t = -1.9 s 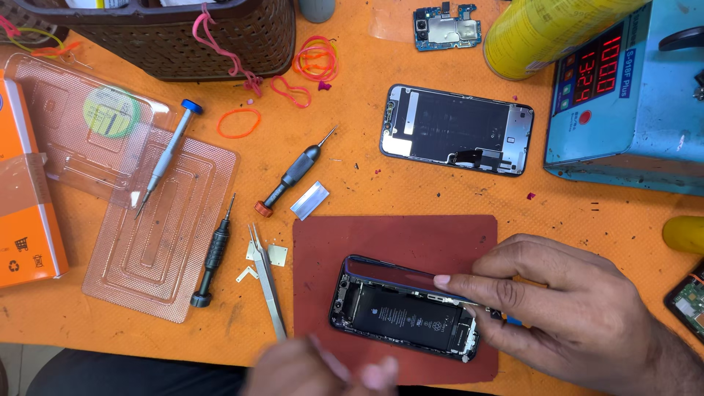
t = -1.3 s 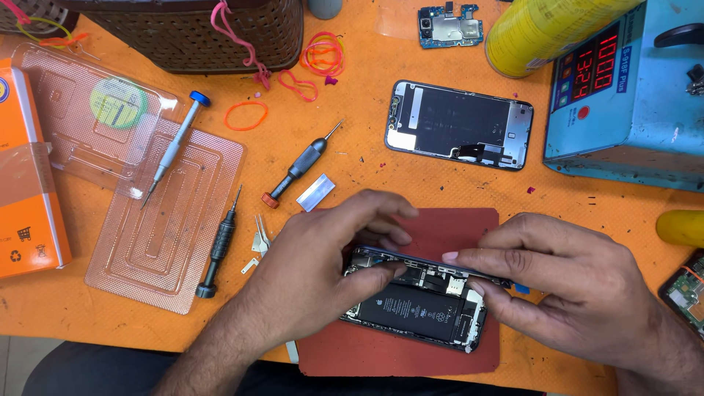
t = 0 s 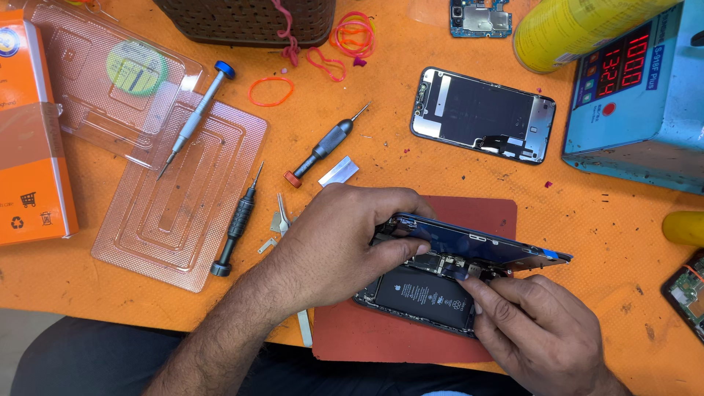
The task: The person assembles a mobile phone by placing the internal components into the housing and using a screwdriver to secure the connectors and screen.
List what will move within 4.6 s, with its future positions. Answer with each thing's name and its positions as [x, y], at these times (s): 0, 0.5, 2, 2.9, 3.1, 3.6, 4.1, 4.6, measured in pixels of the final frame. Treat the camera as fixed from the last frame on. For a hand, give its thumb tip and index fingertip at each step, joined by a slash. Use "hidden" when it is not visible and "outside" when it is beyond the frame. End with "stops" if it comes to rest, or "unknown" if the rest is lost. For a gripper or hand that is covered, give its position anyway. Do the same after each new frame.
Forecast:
phone screen with blue-edged film: [480, 243] [477, 245] [476, 247] [465, 258] stops
left hand: [424, 251]/[426, 228] [424, 254]/[426, 225] [422, 257]/[426, 231] [388, 308]/[412, 281] [398, 293]/[415, 262] [397, 291]/[412, 251] [388, 281]/[414, 260] [391, 284]/[410, 260]
right hand: [478, 309]/[469, 278] [476, 317]/[462, 283] [535, 282]/[562, 232] [491, 280]/[483, 250] [493, 280]/[483, 249] [495, 279]/[484, 247] [499, 285]/[486, 245] [500, 283]/[486, 244]

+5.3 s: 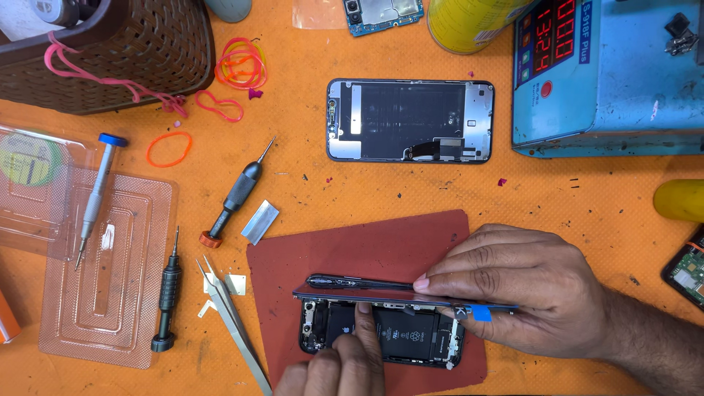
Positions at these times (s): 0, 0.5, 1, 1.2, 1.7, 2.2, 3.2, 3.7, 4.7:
phone screen with blue-edged film: [405, 295] [406, 300] [414, 292] [413, 292] [413, 297] [415, 297] [413, 296] [399, 329] [390, 329]
left hand: [360, 316]/[359, 324] [366, 315]/[375, 309] [338, 334]/[335, 323] [341, 320]/[331, 309] [340, 317]/[329, 301] [296, 341]/[284, 340] [391, 352]/[402, 317] [294, 368]/[272, 347] [308, 368]/[290, 339]
right hand: [450, 322]/[429, 279] [453, 329]/[431, 284] [452, 317]/[433, 284] [454, 318]/[432, 286] [452, 321]/[432, 287] [451, 325]/[432, 287] [449, 322]/[428, 286] [447, 360]/[418, 311] [483, 376]/[417, 311]

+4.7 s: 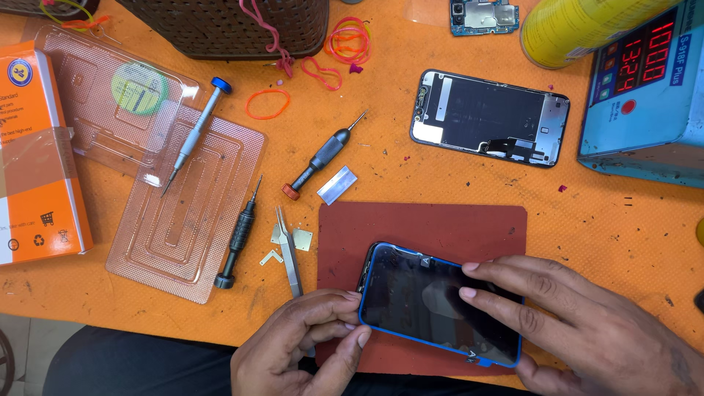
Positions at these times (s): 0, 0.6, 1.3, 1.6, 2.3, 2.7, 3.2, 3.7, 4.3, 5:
phone screen with blue-edged film: [440, 305] [435, 301] [433, 301] [431, 303] [427, 298] [418, 310] [418, 313] [429, 308] [426, 302] [425, 302]
phone housing with black battery: [429, 295] [431, 297] [427, 295] [424, 298] [425, 296] [418, 307] [418, 309] [426, 305] [422, 300] [421, 300]
left hand: [358, 330]/[345, 299] [354, 324]/[343, 301] [354, 320]/[342, 302] [355, 322]/[342, 304] [355, 319]/[340, 293] [346, 345]/[348, 324] [351, 349]/[353, 330] [364, 331]/[350, 321] [353, 321]/[343, 308] [355, 320]/[344, 310]
right hand: [519, 364]/[468, 291] [438, 276]/[411, 243] [436, 268]/[393, 233] [436, 280]/[403, 243] [410, 345]/[418, 223] [442, 287]/[429, 225] [435, 277]/[425, 255] [454, 293]/[429, 254] [419, 347]/[433, 246] [421, 345]/[432, 244]

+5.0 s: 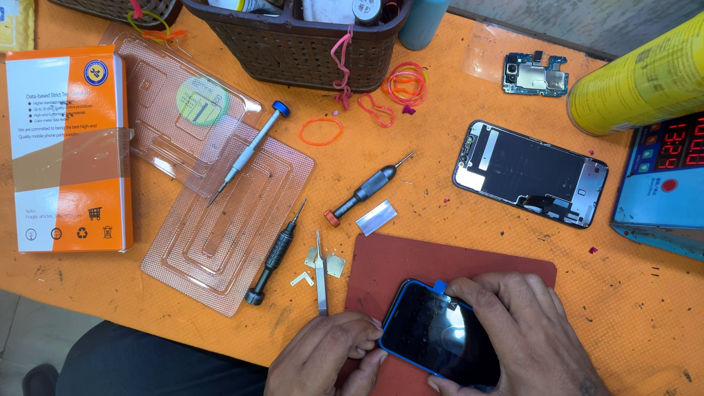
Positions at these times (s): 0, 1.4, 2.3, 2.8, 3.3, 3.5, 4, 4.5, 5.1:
metal tweezers: [321, 286] [321, 286] [321, 286] [321, 286] [321, 286] [321, 286] [320, 288] [319, 290] [324, 324]
left hand: [378, 347]/[369, 335] [378, 346]/[371, 329] [379, 346]/[370, 331] [377, 344]/[368, 334] [378, 347]/[369, 330] [378, 348]/[369, 331] [379, 343]/[371, 325] [308, 325]/[319, 293] [314, 345]/[322, 317]
right hand: [437, 381]/[459, 281] [438, 383]/[460, 282] [438, 384]/[460, 283] [437, 384]/[461, 282] [438, 383]/[459, 283] [442, 383]/[458, 284] [451, 368]/[456, 274] [462, 384]/[470, 286] [464, 380]/[472, 294]

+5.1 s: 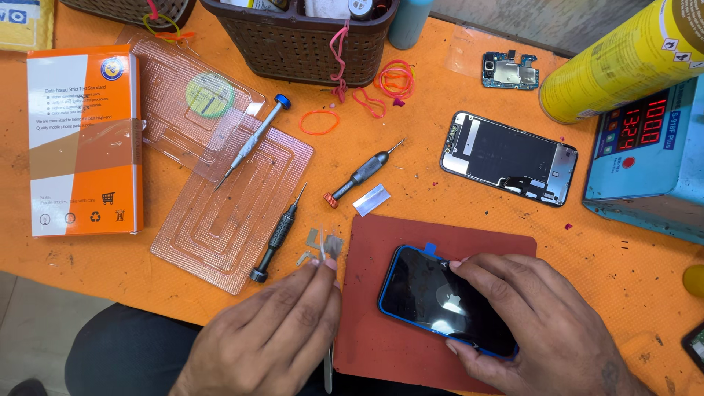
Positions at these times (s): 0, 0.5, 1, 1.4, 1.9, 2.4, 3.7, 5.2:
phone screen with blue-edged film: [449, 301] [454, 301] [466, 303] [473, 297] [474, 283] [480, 280] [484, 278] [486, 278]
metal tweezers: [326, 297] [353, 289] [326, 284] [326, 284] [322, 284] [331, 299] [400, 328] [402, 336]
left hand: [318, 309]/[326, 282] [356, 323]/[364, 293] [414, 328]/[419, 293] [420, 309]/[428, 280] [334, 325]/[344, 289] [326, 350]/[332, 303] [421, 305]/[409, 302] [422, 311]/[415, 302]
right hand: [457, 346]/[462, 263] [463, 343]/[470, 267] [478, 351]/[480, 267] [500, 338]/[481, 269] [504, 317]/[486, 266] [507, 310]/[490, 265] stops

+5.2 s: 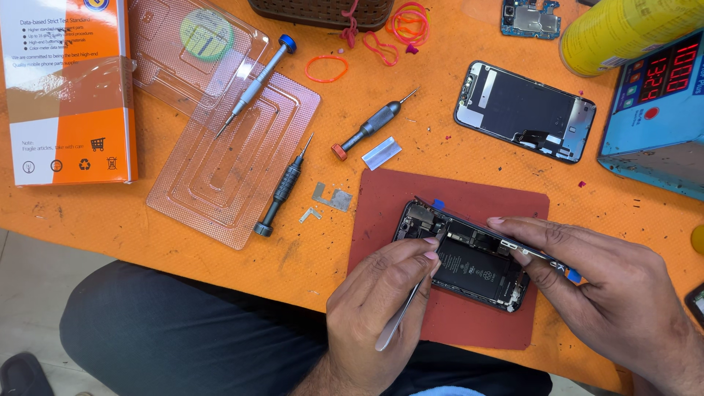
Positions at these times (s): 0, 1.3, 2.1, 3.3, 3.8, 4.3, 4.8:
phone screen with blue-edged film: [497, 239] [499, 231] [505, 228] stops
metal tweezers: [409, 297] [406, 290] [405, 301] [406, 306] stops
right hand: [523, 268]/[503, 224] [526, 262]/[515, 222] stops

